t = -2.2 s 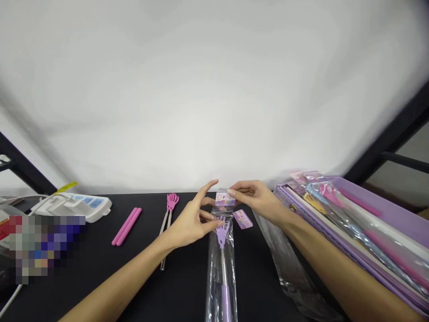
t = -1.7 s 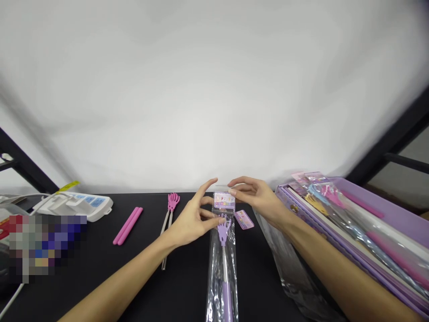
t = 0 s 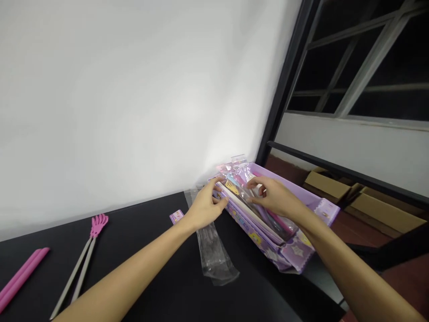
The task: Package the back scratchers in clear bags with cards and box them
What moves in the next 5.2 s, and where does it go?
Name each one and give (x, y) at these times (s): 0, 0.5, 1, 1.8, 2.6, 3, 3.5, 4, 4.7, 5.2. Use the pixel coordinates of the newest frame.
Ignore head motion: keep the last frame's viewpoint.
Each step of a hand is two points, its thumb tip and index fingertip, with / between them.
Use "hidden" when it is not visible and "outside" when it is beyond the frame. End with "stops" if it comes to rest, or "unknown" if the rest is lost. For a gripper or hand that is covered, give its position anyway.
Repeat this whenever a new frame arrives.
bagged purple back scratcher: (261, 202) (252, 204) (231, 194) stops
pink claw back scratcher with metal shaft: (87, 257) (87, 257) (87, 257) (133, 227) (148, 185) (150, 187) (145, 197) (140, 203) (146, 209) (146, 210)
pink handle grip: (18, 275) (18, 275) (18, 275) (38, 283) (83, 226) (84, 222) (96, 218) (94, 229) (94, 226) (101, 225)
pink handle grip: (25, 276) (25, 276) (25, 276) (41, 290) outside stops
left hand: (229, 199)/(226, 180) (199, 202)/(203, 199) (68, 243)/(75, 243) (49, 275)/(78, 255) (94, 226)/(105, 215) (94, 223)/(109, 213) (105, 218)/(118, 209) (117, 221)/(123, 223) (111, 223)/(120, 222) (120, 223)/(126, 224)
right hand: (247, 198)/(246, 189) (217, 181)/(217, 176) (110, 239)/(115, 235) (130, 237)/(128, 228) (131, 193)/(139, 190) (133, 193)/(143, 195) (123, 203)/(140, 209) (108, 220)/(126, 217) (137, 214)/(146, 222) (133, 217)/(141, 224)

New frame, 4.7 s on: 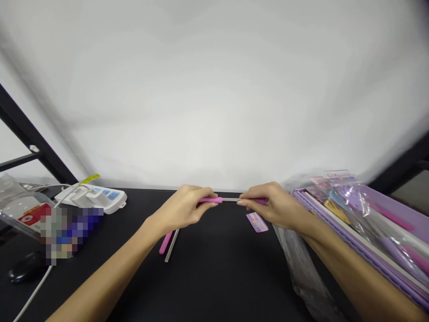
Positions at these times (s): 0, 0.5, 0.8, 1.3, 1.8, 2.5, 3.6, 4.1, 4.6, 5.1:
pink claw back scratcher with metal shaft: (245, 200) (240, 201) (241, 196) (230, 191) (220, 186) (235, 191) (254, 194) (238, 190) (219, 191) (218, 195)
pink handle grip: (204, 200) (205, 201) (189, 195) (150, 182) (117, 168) (154, 183) (211, 190) (172, 178) (124, 185) (132, 192)
left hand: (217, 203)/(219, 203) (220, 205)/(219, 207) (212, 200)/(208, 202) (207, 189)/(208, 185) (205, 183)/(202, 182) (212, 185)/(209, 186) (215, 193)/(209, 193) (209, 187)/(209, 188) (205, 186)/(203, 188) (220, 193)/(218, 196)
right hand: (238, 203)/(242, 213) (232, 203)/(233, 212) (240, 198)/(244, 207) (261, 193)/(260, 201) (271, 200)/(271, 198) (260, 197)/(270, 200) (255, 199)/(257, 206) (256, 196)/(257, 204) (261, 195)/(262, 200) (251, 199)/(254, 202)

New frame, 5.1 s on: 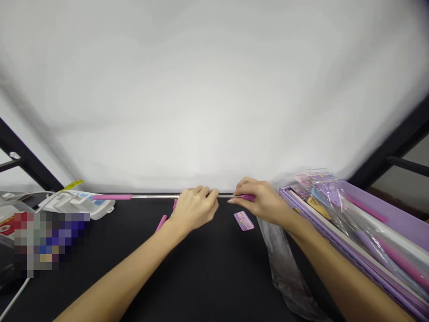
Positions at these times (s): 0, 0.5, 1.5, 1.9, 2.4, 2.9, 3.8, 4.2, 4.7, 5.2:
pink claw back scratcher with metal shaft: (204, 196) (225, 194) (234, 198) (235, 203) (227, 212) (221, 206) (226, 191) (228, 194) (229, 192) (232, 179)
pink handle grip: (113, 197) (167, 190) (202, 200) (198, 201) (188, 206) (186, 202) (194, 201) (195, 202) (197, 203) (206, 203)
clear plastic bag: (281, 255) (281, 255) (284, 253) (295, 256) (254, 189) (256, 177) (266, 172) (265, 172) (258, 183) (243, 177)
left hand: (206, 194)/(205, 197) (200, 192)/(198, 195) (213, 201)/(208, 203) (211, 201)/(206, 208) (205, 210)/(191, 218) (203, 203)/(186, 212) (206, 199)/(194, 208) (208, 202)/(198, 210) (209, 201)/(200, 209) (217, 196)/(213, 201)
right hand: (234, 199)/(239, 201) (236, 198)/(242, 203) (266, 223)/(280, 222) (268, 210)/(266, 202) (258, 169)/(261, 175) (260, 161)/(264, 168) (268, 157)/(270, 162) (262, 162)/(251, 174) (248, 173)/(244, 178) (227, 184)/(224, 189)

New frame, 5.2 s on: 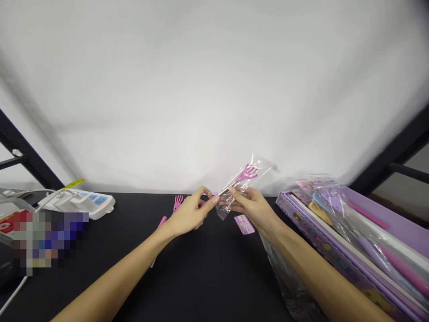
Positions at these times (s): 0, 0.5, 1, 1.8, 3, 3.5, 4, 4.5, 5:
pink claw back scratcher with metal shaft: (234, 182) (238, 188) (254, 182) (258, 172) (261, 173) (226, 209) (218, 229) (222, 238) (218, 253)
pink handle grip: (207, 205) (213, 206) (223, 201) (233, 195) (235, 196) (237, 262) (237, 286) (238, 295) (224, 301)
clear plastic bag: (246, 180) (260, 171) (263, 176) (258, 176) (261, 177) (233, 233) (228, 250) (231, 261) (224, 264)
small pink printed card: (245, 224) (245, 224) (245, 224) (245, 224) (245, 224) (244, 223) (243, 222) (242, 222) (240, 211)
left hand: (218, 198)/(214, 203) (221, 210)/(225, 210) (223, 213)/(222, 210) (229, 214)/(224, 225) (226, 203)/(220, 205) (220, 196)/(223, 185) (215, 199)/(207, 176) (220, 210)/(215, 204) (221, 224)/(221, 193)
right hand: (229, 187)/(226, 192) (235, 183)/(231, 188) (233, 190)/(230, 189) (236, 188)/(233, 190) (237, 191)/(237, 190) (224, 237)/(228, 241) (226, 228)/(234, 242) (242, 230)/(245, 216) (237, 219)/(248, 215)

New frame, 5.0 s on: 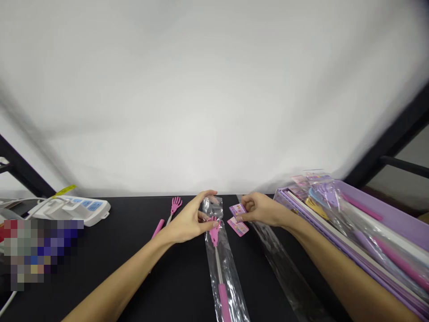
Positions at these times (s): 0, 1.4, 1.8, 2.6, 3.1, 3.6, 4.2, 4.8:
pink claw back scratcher with metal shaft: (217, 255) (214, 264) (217, 263) (228, 211) (355, 205) (359, 215) (330, 206) (330, 206)
pink handle grip: (225, 304) (208, 312) (213, 313) (274, 258) (416, 259) (397, 251) (372, 241) (372, 241)
clear plastic bag: (223, 266) (216, 270) (219, 269) (250, 234) (381, 227) (384, 232) (344, 217) (344, 217)
small pink printed card: (238, 210) (226, 210) (225, 213) (202, 177) (315, 159) (312, 177) (297, 179) (297, 179)
left hand: (219, 224)/(218, 193) (226, 232)/(225, 190) (227, 231)/(222, 188) (218, 186)/(204, 169) (290, 218)/(287, 203) (281, 220)/(281, 218) (172, 212)/(171, 210) (169, 227)/(166, 224)
right hand: (236, 219)/(246, 214) (226, 213)/(230, 205) (228, 204)/(229, 205) (233, 215)/(243, 212) (351, 209)/(358, 206) (341, 211)/(351, 216) (242, 233)/(238, 221) (215, 223)/(220, 220)

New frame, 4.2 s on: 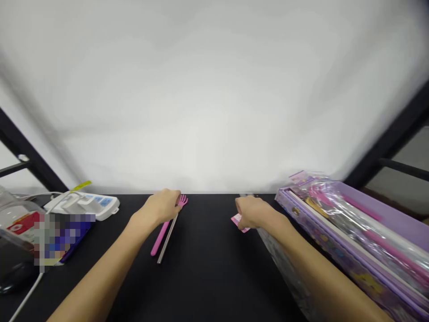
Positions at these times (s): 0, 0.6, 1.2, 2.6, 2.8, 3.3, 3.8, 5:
pink claw back scratcher with metal shaft: (171, 230) (171, 230) (203, 224) (246, 182) (245, 187) (242, 192) (236, 189) (230, 201)
pink handle grip: (161, 235) (166, 230) (194, 225) (197, 206) (200, 206) (207, 210) (199, 194) (197, 203)
left hand: (179, 207)/(178, 206) (176, 222)/(173, 219) (208, 221)/(209, 216) (212, 202)/(211, 206) (216, 203)/(214, 207) (227, 205)/(223, 212) (209, 198)/(208, 196) (212, 203)/(199, 216)
right hand: (246, 228)/(241, 217) (220, 219)/(225, 216) (206, 205)/(209, 218) (249, 180)/(245, 180) (245, 186)/(240, 185) (237, 193)/(233, 194) (242, 182)/(242, 184) (230, 205)/(234, 209)

